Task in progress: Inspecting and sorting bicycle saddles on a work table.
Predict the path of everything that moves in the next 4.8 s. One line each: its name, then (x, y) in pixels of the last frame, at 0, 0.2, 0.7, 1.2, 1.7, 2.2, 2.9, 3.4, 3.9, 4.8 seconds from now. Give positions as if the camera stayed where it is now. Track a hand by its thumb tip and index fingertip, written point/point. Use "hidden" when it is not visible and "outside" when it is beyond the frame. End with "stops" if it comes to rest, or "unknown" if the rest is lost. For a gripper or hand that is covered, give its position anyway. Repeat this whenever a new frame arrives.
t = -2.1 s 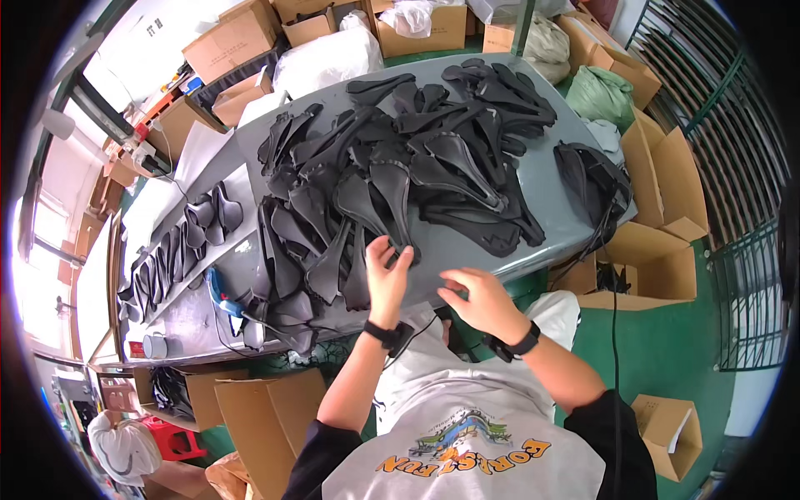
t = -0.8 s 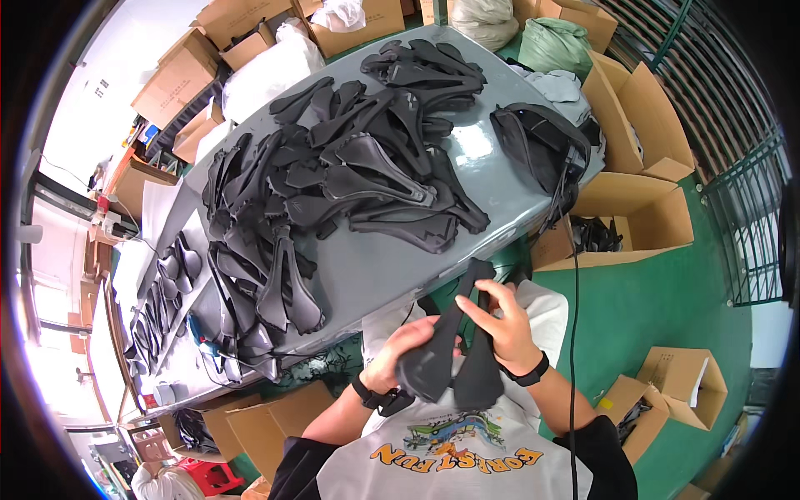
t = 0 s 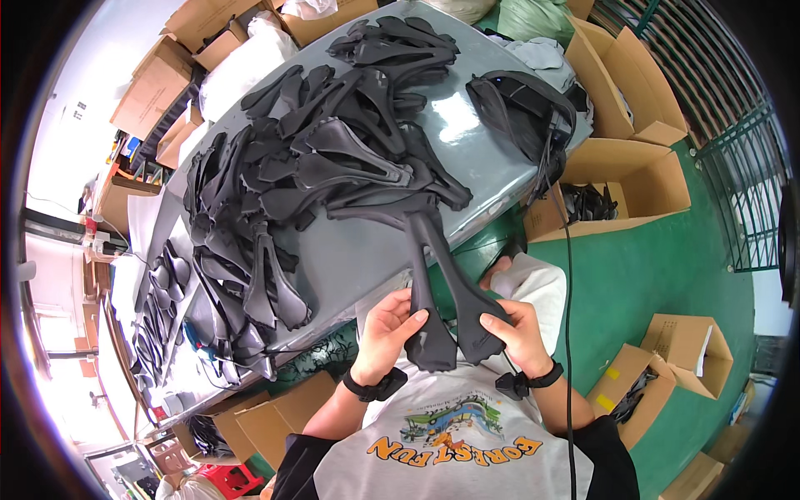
black bicycle saddle cover with center cutout: (448, 304) (443, 282) (437, 293) (442, 294) (443, 302) (447, 319) (432, 301) (438, 305) stops
left hand: (423, 314)/(419, 287) (423, 319)/(403, 284) (433, 338)/(430, 308) (433, 341)/(431, 317) (432, 345)/(434, 322) (423, 351)/(434, 333) (425, 334)/(428, 313) (446, 347)/(438, 316) (443, 342)/(432, 315) (455, 355)/(450, 318)
right hand: (483, 318)/(474, 315) (475, 326)/(474, 310) (478, 344)/(477, 328) (471, 353)/(481, 316) (502, 316)/(525, 269) (503, 307)/(516, 268) (468, 362)/(475, 313) (480, 360)/(490, 314) (482, 361)/(487, 307) (471, 352)/(480, 304)

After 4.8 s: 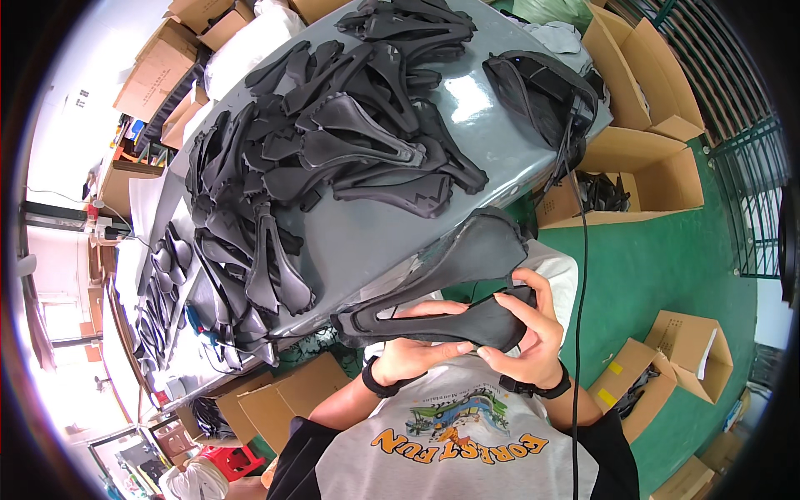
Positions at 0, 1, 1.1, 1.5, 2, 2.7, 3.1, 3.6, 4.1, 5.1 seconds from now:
black bicycle saddle cover with center cutout: (455, 292) (438, 277) (441, 279) (446, 293) (457, 285) (461, 282) (463, 278) (489, 278) (491, 291) (463, 340)
left hand: (466, 350)/(462, 311) (440, 310)/(431, 290) (441, 310)/(432, 291) (441, 321)/(437, 301) (461, 336)/(460, 297) (452, 309)/(449, 286) (436, 298)/(442, 280) (360, 273)/(385, 250) (380, 282)/(417, 269) (436, 290)/(475, 323)
right hand: (483, 349)/(496, 299) (479, 346)/(490, 297) (481, 348)/(490, 303) (480, 360)/(505, 280) (482, 349)/(494, 299) (496, 324)/(504, 297) (498, 322)/(508, 296) (534, 306)/(547, 287) (547, 301)/(556, 283) (498, 332)/(503, 284)

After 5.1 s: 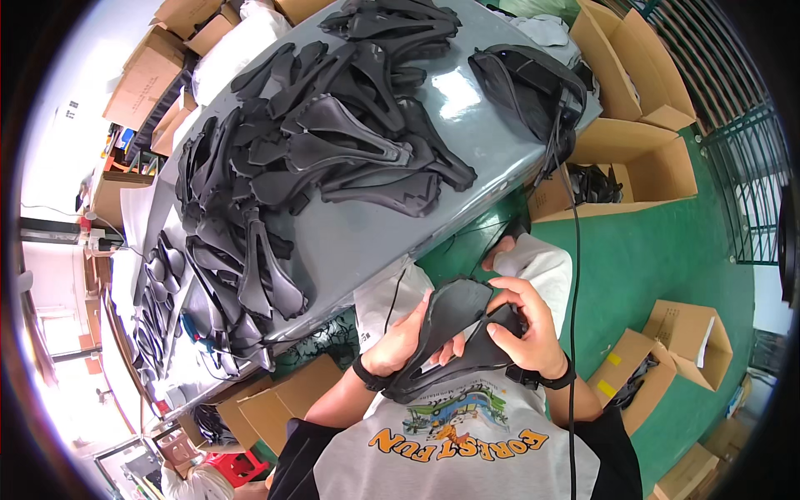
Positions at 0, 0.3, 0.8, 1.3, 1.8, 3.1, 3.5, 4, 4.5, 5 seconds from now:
black bicycle saddle cover with center cutout: (456, 340) (458, 340) (465, 328) (464, 324) (470, 322) (472, 311) (479, 305) (484, 286) (470, 271) (491, 284)
left hand: (427, 291)/(468, 322) (411, 293)/(460, 318) (431, 299)/(460, 327) (412, 297)/(460, 329) (424, 306)/(458, 329) (435, 304)/(452, 310) (455, 331)/(470, 308) (457, 325)/(473, 307) (454, 322)/(469, 297) (460, 331)/(473, 309)
right hand: (491, 330)/(495, 282) (493, 326)/(497, 282) (499, 315)/(505, 280) (500, 313)/(507, 278) (504, 310)/(513, 274) (506, 310)/(515, 262) (515, 292)/(520, 259) (496, 299)/(486, 299) (488, 324)/(477, 305) (493, 330)/(486, 315)

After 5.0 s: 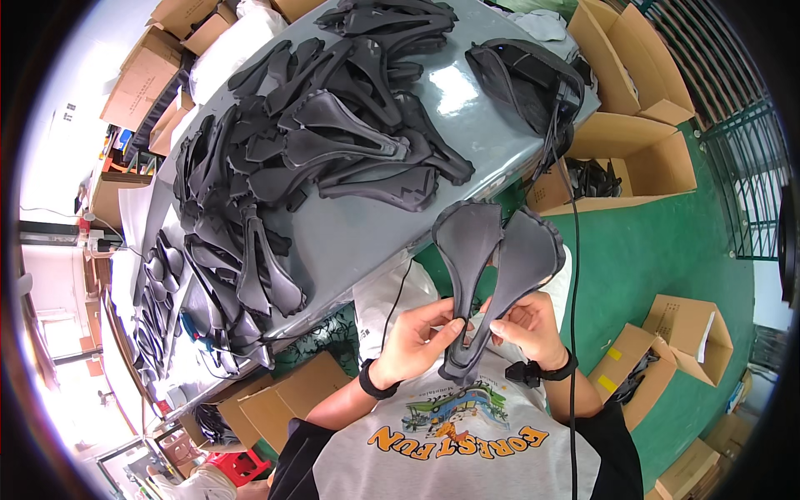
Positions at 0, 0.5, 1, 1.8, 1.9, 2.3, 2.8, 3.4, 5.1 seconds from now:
black bicycle saddle cover with center cutout: (490, 278) (488, 278) (480, 273) (414, 241) (416, 241) (407, 247) (398, 245) (383, 240) (464, 292)
left hand: (459, 326)/(472, 303) (483, 339)/(482, 306) (478, 332)/(480, 302) (454, 300)/(437, 268) (460, 306)/(440, 268) (460, 310)/(449, 275) (452, 301)/(445, 274) (447, 292)/(441, 269) (410, 291)/(466, 292)
right hand: (492, 324)/(485, 309) (478, 316)/(474, 313) (491, 315)/(487, 317) (443, 343)/(447, 352) (442, 345)/(447, 352) (450, 339)/(458, 352) (454, 328)/(443, 327) (450, 340)/(452, 330) (505, 292)/(502, 272)

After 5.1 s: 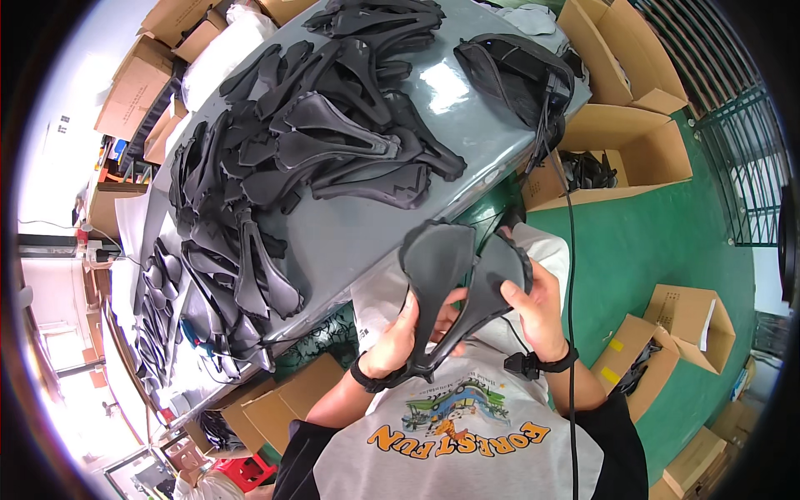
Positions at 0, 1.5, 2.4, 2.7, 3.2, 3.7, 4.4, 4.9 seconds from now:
black bicycle saddle cover with center cutout: (460, 287) (453, 256) (450, 247) (447, 250) (441, 270) (481, 286) (458, 277) (457, 275)
left hand: (406, 287)/(462, 287) (449, 310)/(450, 271) (478, 337)/(460, 263) (471, 327)/(455, 263) (456, 310)/(459, 285) (471, 331)/(488, 311) (465, 334)/(474, 303) (466, 331)/(473, 298)
right hand: (501, 286)/(497, 266) (467, 331)/(465, 278) (483, 305)/(486, 260) (474, 312)/(472, 271) (470, 318)/(467, 302) (492, 304)/(496, 294) (470, 321)/(475, 314) (487, 303)/(492, 306)

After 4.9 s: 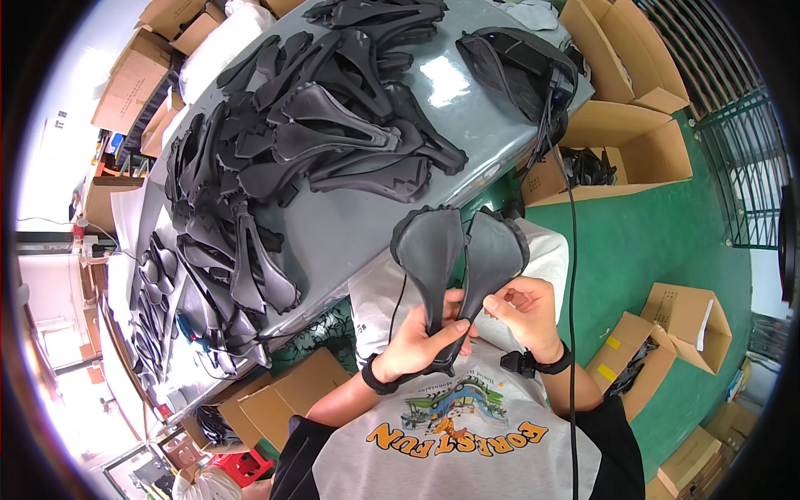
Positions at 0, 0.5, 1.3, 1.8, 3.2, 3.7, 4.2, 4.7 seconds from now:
black bicycle saddle cover with center cutout: (458, 271) (459, 269) (452, 265) (459, 271) (442, 261) (446, 260) stops
left hand: (466, 328)/(473, 294) (472, 328)/(473, 289) (470, 322)/(465, 287) (472, 328)/(469, 295) (462, 323)/(465, 279) stops
right hand: (487, 300)/(493, 303) (488, 306)/(495, 301) (486, 300)/(488, 301) (499, 289)/(495, 289) (474, 308)/(481, 306) (477, 314)/(477, 311) (475, 323)/(480, 323) (480, 326)/(479, 325)

